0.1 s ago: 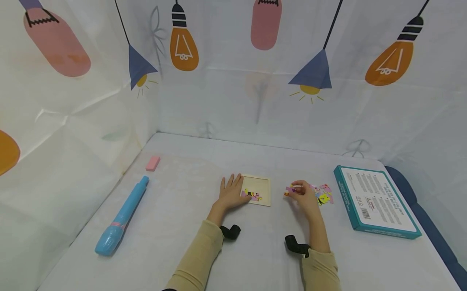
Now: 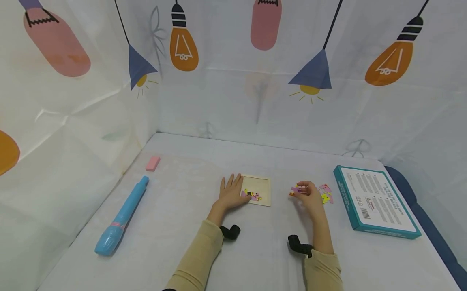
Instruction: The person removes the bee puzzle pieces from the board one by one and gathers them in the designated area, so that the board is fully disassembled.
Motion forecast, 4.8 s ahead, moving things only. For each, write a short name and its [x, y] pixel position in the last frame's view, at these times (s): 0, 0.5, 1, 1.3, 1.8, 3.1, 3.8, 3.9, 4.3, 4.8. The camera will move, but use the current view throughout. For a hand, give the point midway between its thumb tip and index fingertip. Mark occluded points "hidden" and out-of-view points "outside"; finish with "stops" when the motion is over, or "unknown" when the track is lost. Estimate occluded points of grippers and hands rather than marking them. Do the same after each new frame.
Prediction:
pink corner puzzle piece: [297, 192] [319, 196] [328, 205] [328, 205] hidden [329, 207] stops
pink bee-striped puzzle piece: [255, 196] [255, 196] [255, 196] [255, 196] [255, 196] [255, 196] [254, 194] [254, 194] [266, 191] [286, 193]
right hand: [299, 189] [322, 198] [334, 205] [335, 206] [327, 198] [262, 194] [257, 198] [257, 197] [269, 192] [291, 194]

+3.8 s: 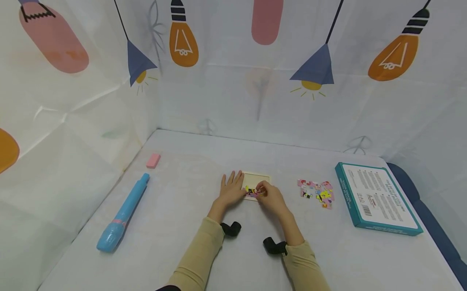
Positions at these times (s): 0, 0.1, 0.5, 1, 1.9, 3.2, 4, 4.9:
pink bee-striped puzzle piece: [255, 192] [255, 192] [267, 189] [287, 190] [318, 199] stops
pink and yellow corner puzzle piece: [247, 189] [247, 189] [247, 189] [247, 189] [247, 189] [247, 189] [246, 191] [258, 188]
right hand: [257, 195] [258, 194] [270, 189] [292, 191] [327, 203] [284, 187] [250, 190] [258, 188]

